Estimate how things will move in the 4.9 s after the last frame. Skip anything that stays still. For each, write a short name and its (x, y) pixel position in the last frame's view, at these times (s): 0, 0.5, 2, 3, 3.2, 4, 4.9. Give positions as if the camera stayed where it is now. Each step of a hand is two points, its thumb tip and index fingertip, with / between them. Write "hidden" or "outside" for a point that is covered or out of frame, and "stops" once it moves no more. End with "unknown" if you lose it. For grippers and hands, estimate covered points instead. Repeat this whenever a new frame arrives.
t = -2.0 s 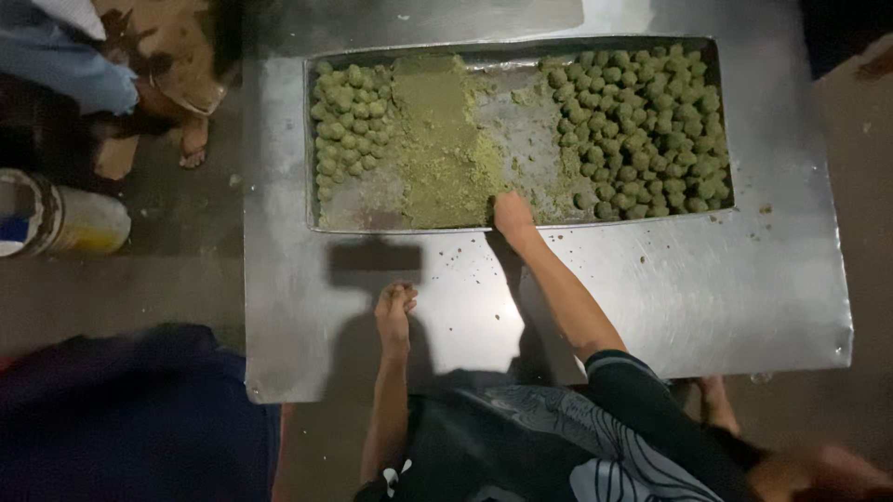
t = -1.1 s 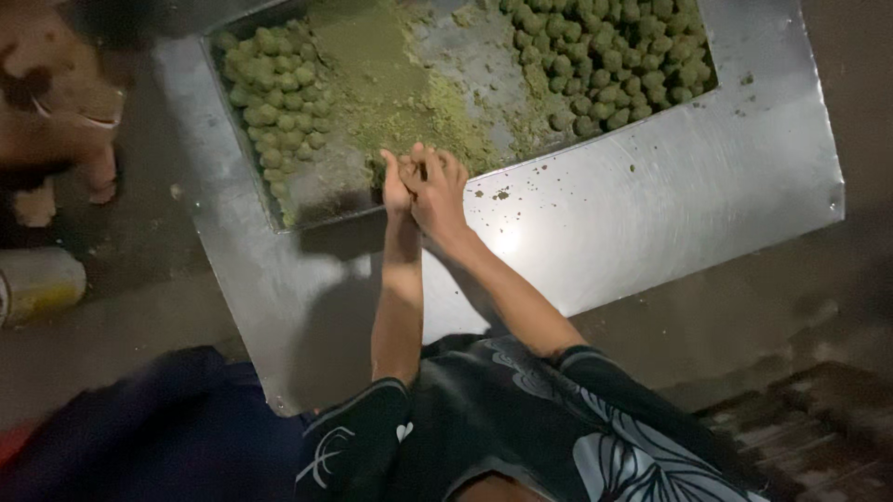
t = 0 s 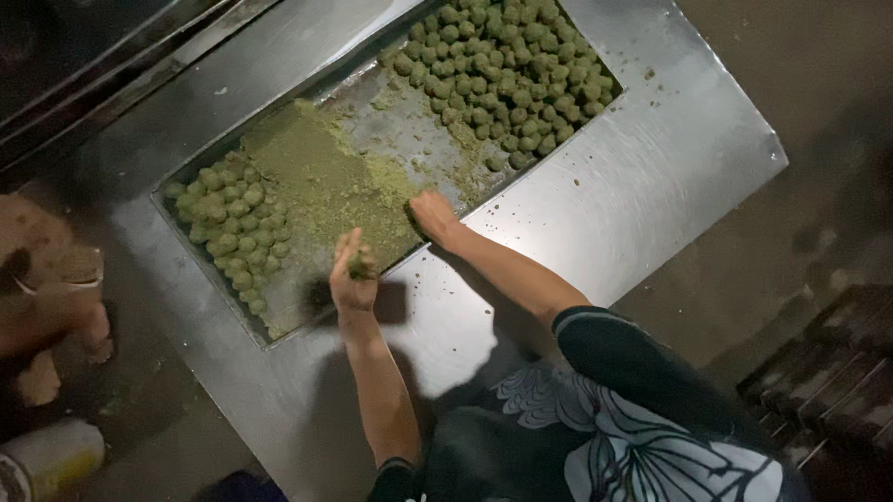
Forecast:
green paste ball: (361, 264) (337, 280) (331, 260) (348, 293) (335, 292) (345, 287) (349, 291)
green paste ball: hidden (415, 200) (416, 171) (342, 203) (348, 192) (414, 234) (416, 222)
left hand: (348, 250)/(348, 239) (306, 264)/(321, 263) (295, 253)/(318, 250) (319, 283)/(342, 275) (307, 288)/(323, 275) (313, 274)/(335, 291) (325, 287)/(338, 285)
right hand: (424, 211)/(423, 213) (409, 197)/(404, 194) (409, 151)/(405, 154) (337, 199)/(336, 195) (346, 198)/(338, 195) (404, 192)/(420, 226) (414, 222)/(409, 219)

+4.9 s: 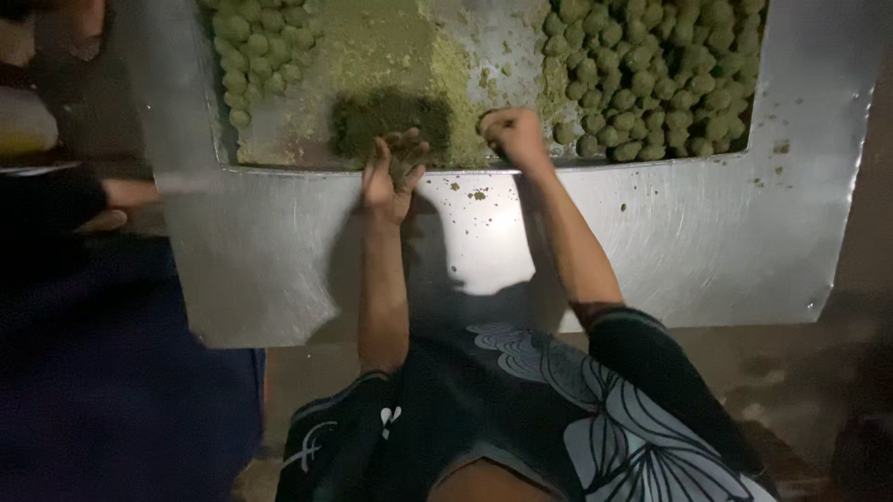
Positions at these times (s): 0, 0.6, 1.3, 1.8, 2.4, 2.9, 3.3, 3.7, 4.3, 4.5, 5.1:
green paste ball: (402, 160) (388, 185) (403, 167) (392, 172) (389, 188) (436, 189) (428, 187) (429, 187) (417, 198) (415, 205) (397, 221)
green paste ball: (495, 130) (545, 100) (544, 119) (537, 178) (580, 208) (602, 210) (596, 200) (586, 199) (580, 194) (589, 203) (601, 162)
left hand: (380, 142)/(394, 147) (358, 158)/(384, 184) (364, 147)/(395, 165) (375, 153)/(391, 169) (368, 161)/(377, 160) (422, 158)/(433, 164) (411, 164)/(421, 184) (416, 168)/(426, 170) (399, 167)/(411, 183) (396, 170)/(406, 194) (376, 192)/(383, 224)
right hand: (493, 129)/(489, 122) (576, 55)/(549, 81) (581, 84)/(559, 108) (552, 149)/(537, 159) (600, 174)/(594, 204) (615, 190)/(603, 191) (614, 177)/(595, 191) (600, 181)/(594, 179) (600, 170)/(591, 175) (622, 168)/(602, 197) (636, 117)/(604, 129)

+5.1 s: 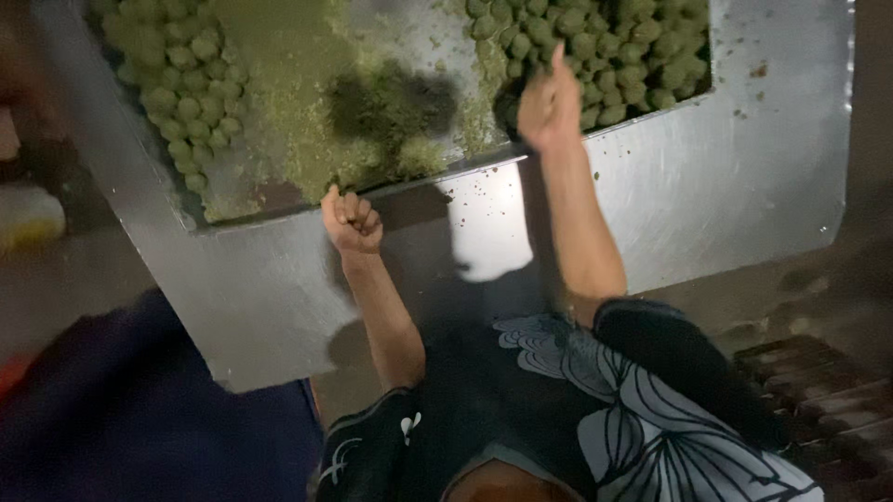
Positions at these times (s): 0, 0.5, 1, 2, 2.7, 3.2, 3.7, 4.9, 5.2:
green paste ball: hidden hidden (418, 136) (351, 181) (333, 169) (358, 154) (360, 158) (349, 156) (350, 167)
green paste ball: hidden hidden hidden hidden (438, 107) (427, 122) (445, 124) (440, 102) (443, 109)
left hand: (325, 190)/(340, 221) (415, 51)/(410, 26) (345, 188)/(349, 177) (320, 153)/(338, 171) (283, 152)/(311, 175) (332, 133)/(347, 142) (325, 134)/(350, 148) (308, 144)/(335, 160) (301, 147)/(335, 167)
right hand: (570, 45)/(540, 67) (470, 163)/(466, 155) (422, 142)/(422, 145) (405, 145)/(382, 124) (450, 83)/(439, 92) (430, 107)/(422, 104) (418, 119)/(424, 124) (433, 104)/(437, 106) (441, 74)/(433, 81)

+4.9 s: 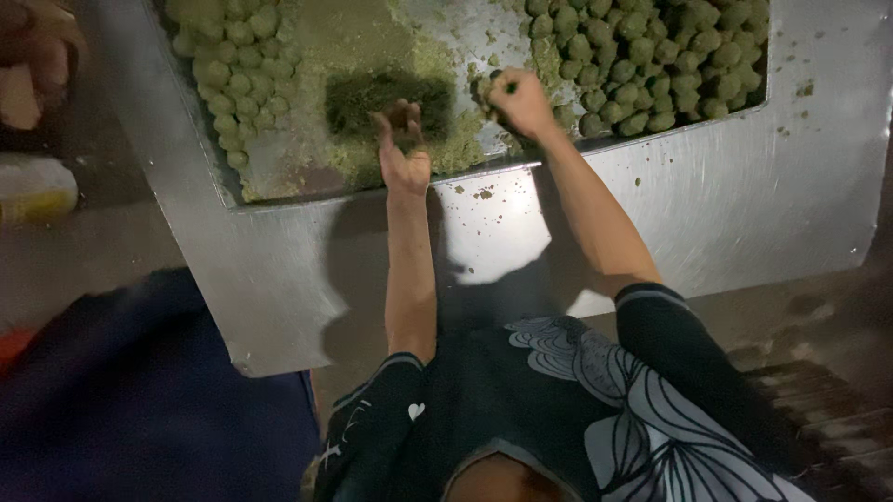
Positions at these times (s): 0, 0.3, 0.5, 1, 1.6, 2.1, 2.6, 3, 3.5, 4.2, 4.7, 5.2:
green paste ball: (406, 138) (407, 149) (411, 138) (408, 124) (392, 130) (383, 141) (418, 184) (410, 197) (400, 232) hidden hidden hidden
green paste ball: (500, 92) (506, 98) (510, 94) (493, 107) (527, 95) (536, 104) (545, 167) (571, 155) hidden hidden hidden hidden
left hand: (367, 123)/(392, 141) (362, 125)/(392, 148) (370, 118)/(394, 135) (379, 110)/(392, 122) (347, 115)/(377, 135) (344, 121)/(372, 136) (385, 149)/(402, 168) (378, 171)/(400, 191) (384, 209)/(389, 231) (466, 169)/(466, 184) (365, 236)/(377, 237) (374, 160)/(389, 155)
right hand: (493, 93)/(495, 96) (509, 61)/(499, 69) (521, 50)/(510, 66) (510, 64)/(498, 80) (554, 56)/(539, 87) (564, 56)/(549, 100) (575, 122)/(552, 158) (594, 128)/(576, 131) outside (499, 152)/(500, 145) (457, 118)/(455, 120) (481, 90)/(480, 83)

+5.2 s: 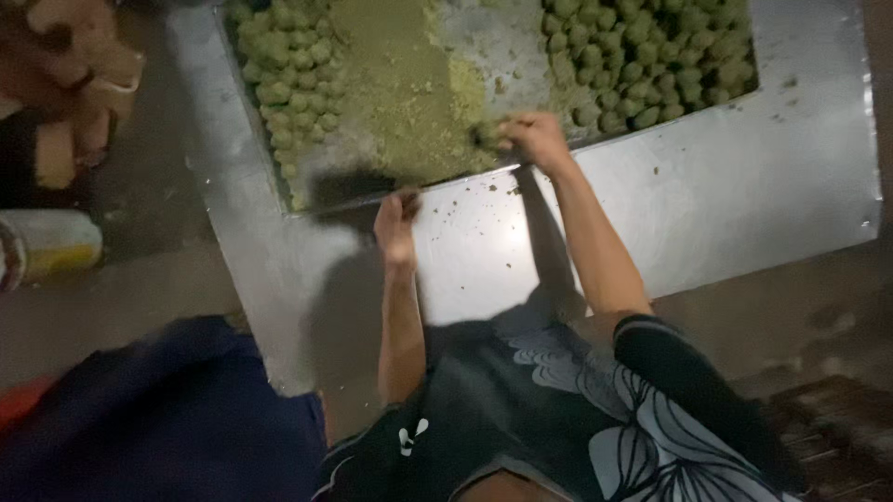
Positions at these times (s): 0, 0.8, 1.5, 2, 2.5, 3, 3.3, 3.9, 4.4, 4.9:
green paste ball: (491, 135) (406, 172) (401, 170) (411, 172) (411, 182) (422, 178) (422, 183) (405, 192) (409, 199) (405, 200)
green paste ball: hidden hidden (485, 115) (507, 114) (472, 116) (497, 109) (512, 123) (528, 142) (541, 145) (550, 146)
left hand: (400, 199)/(414, 195) (378, 145)/(396, 166) (373, 147)/(392, 168) (379, 146)/(394, 172) (382, 161)/(405, 171) (394, 159)/(414, 172) (390, 153)/(412, 173) (383, 158)/(393, 177) (379, 164)/(394, 197) (376, 168)/(389, 185)
right hand: (503, 132)/(502, 126) (487, 128)/(478, 109) (492, 132)/(483, 118) (501, 96)/(491, 100) (452, 120)/(464, 108) (500, 81)/(487, 83) (524, 74)/(519, 110) (537, 91)/(535, 129) (553, 106)/(541, 130) (567, 117)/(556, 129)

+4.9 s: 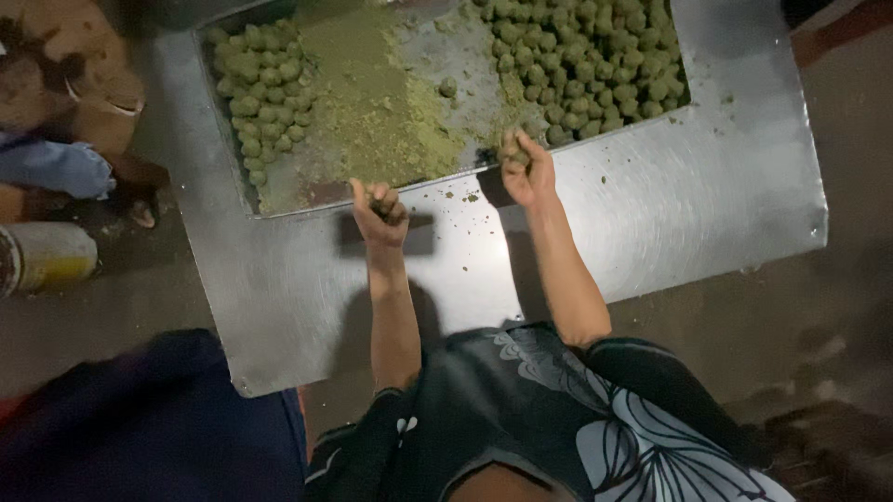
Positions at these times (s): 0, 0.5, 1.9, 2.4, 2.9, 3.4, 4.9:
green paste ball: (384, 209) (389, 217) (391, 199) (385, 210) (380, 215) (375, 223) (379, 259)
green paste ball: (518, 156) (526, 173) (503, 133) (511, 154) (516, 156) (532, 155) (552, 192)
left hand: (356, 180)/(368, 194) (363, 196)/(379, 204) (372, 180)/(380, 179) (366, 181)/(376, 193) (352, 181)/(364, 206) (344, 199)/(361, 222) (355, 225)/(366, 249)
right hand: (531, 130)/(521, 140) (532, 156)/(524, 157) (509, 123)/(497, 118) (523, 115)/(510, 138) (533, 105)/(525, 142) (552, 115)/(537, 134) (568, 152)/(557, 174)

